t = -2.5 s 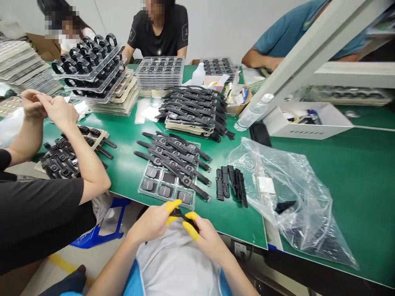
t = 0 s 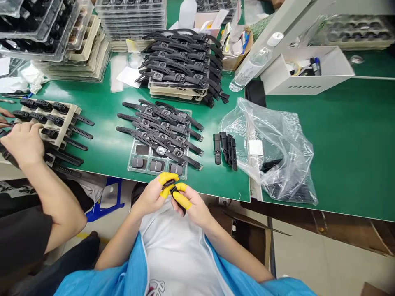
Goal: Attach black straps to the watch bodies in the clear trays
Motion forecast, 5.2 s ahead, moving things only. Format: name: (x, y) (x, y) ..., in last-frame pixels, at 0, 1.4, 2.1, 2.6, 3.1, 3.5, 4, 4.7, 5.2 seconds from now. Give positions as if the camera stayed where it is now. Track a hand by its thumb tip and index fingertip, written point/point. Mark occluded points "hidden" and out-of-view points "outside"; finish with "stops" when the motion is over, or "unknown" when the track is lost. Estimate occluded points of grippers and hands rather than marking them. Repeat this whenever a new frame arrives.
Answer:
black smartwatch body: (169, 183) (171, 189) (123, 172) (170, 190) (170, 187) (171, 190) (161, 181) (141, 147) (141, 148)
pair of black watch straps: (179, 199) (181, 203) (153, 186) (178, 200) (177, 197) (175, 200) (174, 185) hidden hidden
pair of black watch straps: hidden hidden hidden hidden hidden hidden hidden (232, 149) (237, 155)
left hand: (167, 187)/(176, 177) (170, 196)/(180, 185) (131, 172)/(129, 169) (165, 193)/(179, 184) (165, 194)/(177, 182) (167, 196)/(177, 186) (138, 176)/(149, 174) (131, 140)/(131, 141) (179, 174)/(177, 174)
right hand: (175, 190)/(173, 194) (175, 191)/(176, 198) (167, 200)/(171, 205) (173, 194)/(174, 199) (173, 190)/(174, 193) (171, 191)/(173, 195) (180, 187)/(179, 184) (225, 156)/(228, 148) (232, 155)/(233, 152)

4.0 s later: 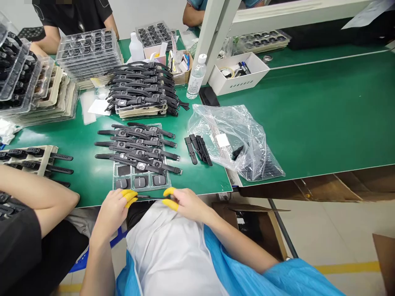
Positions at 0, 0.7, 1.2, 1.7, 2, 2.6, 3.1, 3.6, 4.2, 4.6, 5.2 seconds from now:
black smartwatch body: (146, 197) (124, 169) stops
black smartwatch body: (159, 180) (159, 180) (160, 181) (158, 180) (154, 197) (153, 200) (153, 201) (154, 202) (153, 204) (149, 207) (114, 200)
pair of black watch straps: hidden (203, 150) (209, 154) (220, 155) (181, 192) (165, 212) (166, 209) (165, 208) (164, 209) (164, 214) (144, 210)
left hand: (124, 199)/(135, 194) (112, 166)/(112, 167) (163, 186)/(162, 186) (159, 185)/(161, 186) (157, 199)/(158, 193) (152, 206)/(161, 193) (154, 208)/(159, 192) (154, 209)/(161, 196) (153, 210)/(160, 197) (154, 208)/(153, 203) (115, 198)/(113, 198)
right hand: (165, 199)/(164, 196) (199, 157)/(201, 150) (204, 156)/(205, 152) (218, 157)/(221, 150) (182, 188)/(179, 190) (161, 209)/(163, 215) (162, 204)/(165, 212) (162, 204)/(166, 212) (161, 206)/(164, 213) (160, 208)/(159, 211) (161, 218)/(162, 224)

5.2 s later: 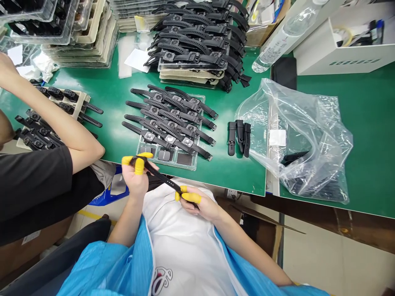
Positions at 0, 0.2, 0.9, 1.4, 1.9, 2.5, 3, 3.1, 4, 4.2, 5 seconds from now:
black smartwatch body: (139, 162) (154, 165) (179, 179) (179, 181) (171, 171) (185, 156) stops
black smartwatch body: (165, 155) (165, 155) (165, 155) (165, 155) (165, 155) (163, 153) (161, 152) (163, 152) (176, 177) stops
pair of black watch straps: (167, 181) (179, 188) (188, 190) (187, 190) (189, 180) (199, 164) hidden hidden hidden hidden hidden
pair of black watch straps: (247, 139) (247, 139) (247, 139) (247, 139) (247, 139) (247, 139) (246, 135) (247, 135) (184, 194) (185, 192) (189, 190)
left hand: (142, 160)/(138, 160) (159, 164)/(158, 159) (175, 183)/(188, 172) (177, 186)/(186, 178) (160, 173)/(171, 163) (172, 145)/(174, 147) (168, 157)/(163, 157) (168, 156)/(163, 158) (173, 180)/(186, 172) (173, 181)/(185, 174) (176, 184)/(186, 173)
right hand: (181, 193)/(180, 198) (183, 188)/(183, 187) (185, 182)/(185, 187) (182, 183)/(185, 187) (185, 183)/(184, 183) (208, 166)/(204, 165) (242, 137)/(243, 131) (243, 136)/(244, 131) (180, 185)/(178, 189) (181, 182)/(181, 187) (185, 179)/(186, 187)

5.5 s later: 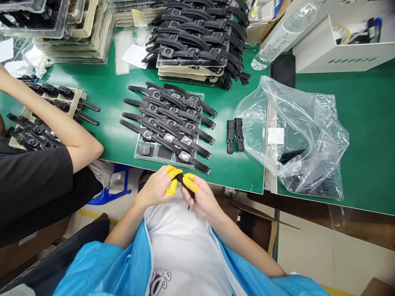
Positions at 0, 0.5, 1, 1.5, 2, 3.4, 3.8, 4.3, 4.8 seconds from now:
black smartwatch body: (177, 176) (169, 177) (141, 160) (175, 182) (177, 181) (162, 153) stops
black smartwatch body: (144, 150) (144, 150) (144, 150) (144, 150) (144, 150) hidden hidden (142, 146) (137, 154)
pair of black watch straps: (188, 188) (188, 192) (174, 184) (185, 194) (186, 189) (175, 159) (179, 162) hidden hidden
left hand: (175, 183)/(184, 173) (176, 181)/(174, 175) (149, 159)/(146, 155) (169, 184)/(186, 174) (176, 185)/(187, 174) (150, 146)/(152, 149) (156, 146)/(156, 145) (145, 153)/(142, 154) (141, 156)/(141, 153)
right hand: (184, 177)/(184, 185) (182, 179)/(181, 185) (180, 181)/(183, 187) (180, 184)/(179, 191) (185, 179)/(184, 185) (181, 162)/(178, 157) (186, 166)/(185, 162) (237, 131)/(241, 126) unknown

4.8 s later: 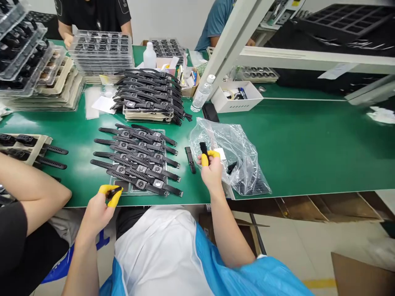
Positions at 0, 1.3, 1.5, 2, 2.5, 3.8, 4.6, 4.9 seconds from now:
black smartwatch body: (113, 192) (146, 204) (146, 205) (142, 208) (135, 211) (148, 211) (147, 211) (135, 205)
pair of black watch straps: hidden (156, 212) (155, 213) (158, 217) (157, 226) (156, 216) (159, 214) (149, 207)
left hand: (117, 194)/(118, 190) (146, 212)/(154, 195) (145, 213)/(154, 197) (146, 213)/(149, 200) (139, 214)/(140, 208) (150, 219)/(159, 201) (141, 217)/(150, 200) (120, 205)/(127, 202)

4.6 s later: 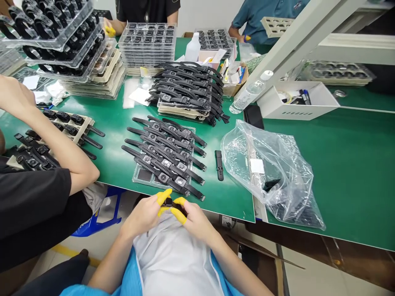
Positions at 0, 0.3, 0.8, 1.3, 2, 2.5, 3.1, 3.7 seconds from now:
clear plastic watch tray: (165, 157) (165, 157) (165, 157) (165, 157) (165, 157) (164, 160) (162, 173) (166, 140)
black smartwatch body: (166, 163) (166, 163) (166, 163) (166, 163) (166, 163) (170, 159) (167, 172) (167, 138)
black smartwatch body: (147, 159) (147, 159) (147, 159) (147, 159) (147, 159) (150, 153) (145, 168) (138, 135)
black smartwatch body: (180, 182) (180, 182) (180, 182) (180, 182) (180, 182) (185, 178) (183, 192) (188, 163)
black smartwatch body: (163, 177) (163, 177) (163, 177) (163, 177) (163, 177) (167, 172) (163, 186) (161, 158)
black smartwatch body: (168, 202) (157, 194) (142, 177) (140, 172) (140, 172) (145, 167) (136, 186) (129, 156)
pair of black watch straps: (180, 209) (171, 199) (157, 182) hidden hidden hidden hidden hidden
pair of black watch straps: (219, 165) (219, 165) (219, 165) (219, 165) (217, 155) (217, 156) (216, 156) (221, 173)
left hand: (159, 207)/(171, 193) (142, 190)/(149, 189) (133, 167)/(137, 169) (137, 190)/(145, 185) (148, 191)/(148, 184) (150, 176)/(147, 177) (145, 191)/(140, 187) (134, 161)/(135, 153)
right hand: (170, 210)/(172, 210) (175, 202)/(172, 203) (162, 184)/(162, 185) (195, 166)/(191, 161) (217, 156)/(215, 152) stops

